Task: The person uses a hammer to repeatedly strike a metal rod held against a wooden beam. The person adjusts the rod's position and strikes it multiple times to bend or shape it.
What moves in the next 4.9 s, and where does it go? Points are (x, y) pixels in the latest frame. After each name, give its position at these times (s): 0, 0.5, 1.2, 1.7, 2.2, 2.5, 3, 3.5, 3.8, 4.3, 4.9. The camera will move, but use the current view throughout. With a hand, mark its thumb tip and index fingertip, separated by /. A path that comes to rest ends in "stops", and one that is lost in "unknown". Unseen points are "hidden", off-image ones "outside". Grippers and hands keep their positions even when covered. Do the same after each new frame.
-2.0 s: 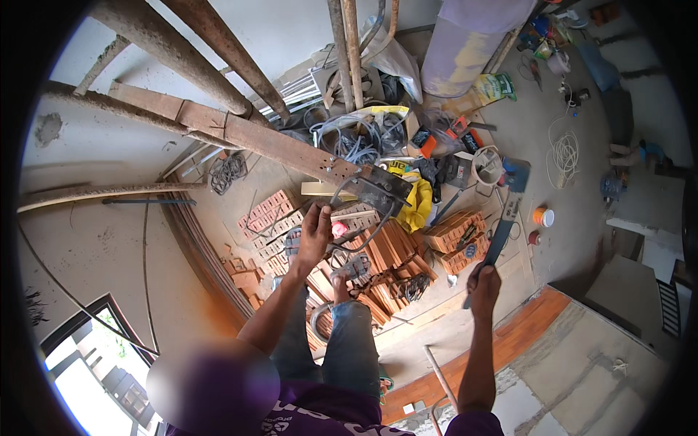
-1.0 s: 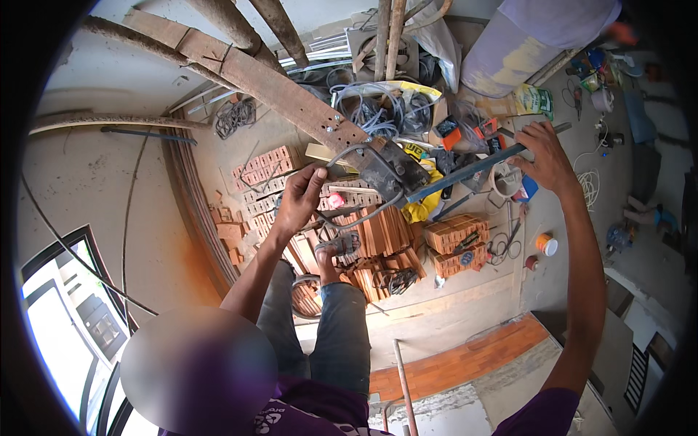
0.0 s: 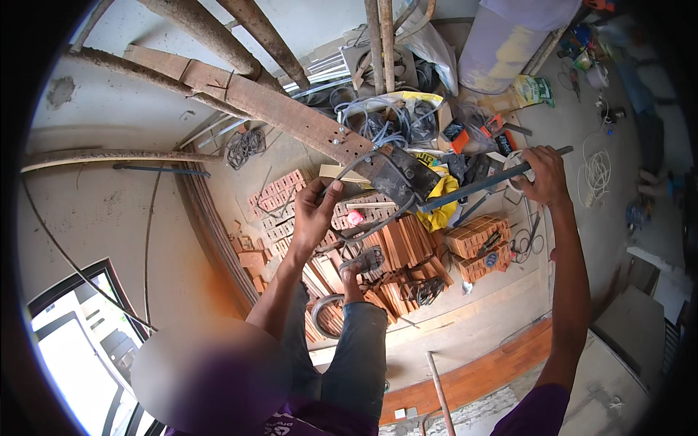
long blue metal bending tool: (489, 182) (487, 182) (495, 196) (490, 172) (484, 170) (477, 177) (481, 185) (478, 185) (469, 189) (464, 210) (472, 211)
right hand: (515, 175)/(526, 157) (512, 178)/(527, 156) (516, 202)/(534, 190) (514, 173)/(528, 153) (510, 166)/(520, 147) (504, 172)/(513, 156) (505, 184)/(517, 167) (527, 180)/(534, 167) (523, 182)/(535, 173) (511, 225)/(524, 217) (523, 218)/(539, 215)

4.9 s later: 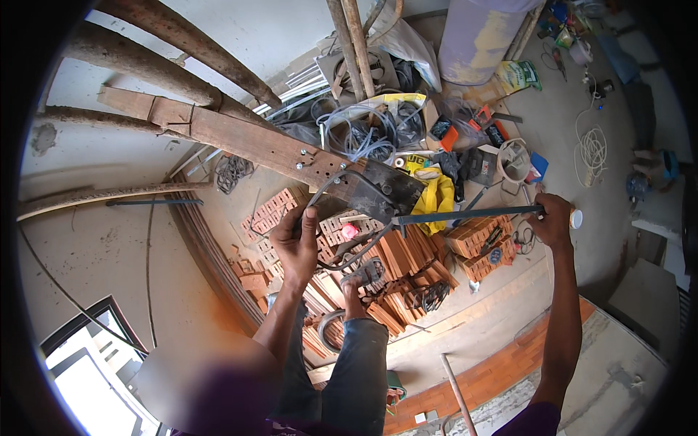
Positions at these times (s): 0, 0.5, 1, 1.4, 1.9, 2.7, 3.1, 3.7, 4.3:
long blue metal bending tool: (467, 215) (459, 223) (447, 252) (456, 294) (462, 260) (454, 221) (449, 230) (435, 253) (415, 273)
left hand: (312, 209)/(316, 208) (309, 210)/(312, 207) (305, 218)/(309, 218) (302, 212)/(310, 211) (307, 207)/(317, 208) (303, 209)/(318, 214) (303, 207)/(315, 211) (302, 211)/(315, 214) (300, 214)/(311, 221)
right hand: (523, 216)/(539, 211) (511, 232)/(523, 227) (431, 302)/(430, 306) (423, 336)/(419, 349) (483, 307)/(485, 312) (498, 235)/(511, 235) (496, 249)/(507, 246) (464, 290)/(473, 300) (440, 309)/(450, 316)

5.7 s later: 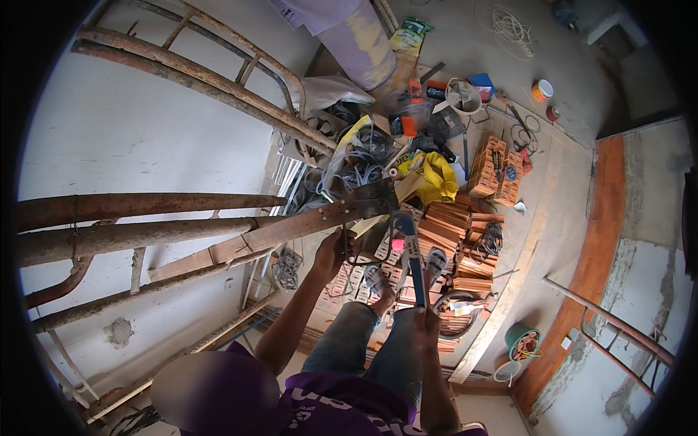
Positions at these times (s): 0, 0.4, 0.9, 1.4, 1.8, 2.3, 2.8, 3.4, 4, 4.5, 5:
bent steel rod loop: (368, 234) (371, 238) (368, 213) (403, 211) (451, 231) (388, 270) (391, 269) (453, 257) (485, 245) hidden hidden
long blue metal bending tool: (416, 265) (422, 248) (408, 240) (388, 213) (423, 274) (440, 249) (401, 234) hidden hidden hidden hidden
left hand: (340, 229)/(353, 236) (343, 230)/(348, 240) (335, 215)/(332, 217) (396, 206)/(401, 212) (441, 245)/(448, 250) (387, 275)/(387, 272) (380, 268)/(383, 267) (444, 248)/(445, 249) (383, 275)/(382, 280) (410, 288)/(411, 293) (394, 289)/(395, 293)
right hand: (421, 307)/(417, 314) (434, 289)/(437, 292) (417, 288)/(418, 286) (390, 289)/(392, 284) (400, 302)/(396, 305) (431, 270)/(435, 270) (397, 260)/(403, 257) (462, 257)/(460, 257) (471, 256)/(479, 250) (469, 261)/(470, 258) (494, 256)/(497, 252)

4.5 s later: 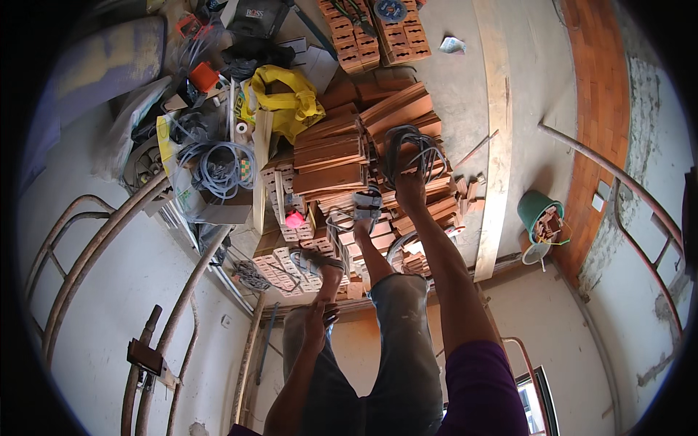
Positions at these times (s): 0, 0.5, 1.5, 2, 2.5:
bundle of dark steel loops: (412, 154) (423, 154) (448, 312) (465, 282) (429, 326)
left hand: (318, 302)/(327, 301) (298, 318)/(307, 315) (301, 333)/(306, 329) (267, 379)/(270, 377) (259, 295)/(265, 291)
right hand: (402, 184)/(402, 178) (429, 180)/(434, 166) (436, 318)/(443, 315) (436, 300)/(443, 285) (415, 329)/(421, 324)

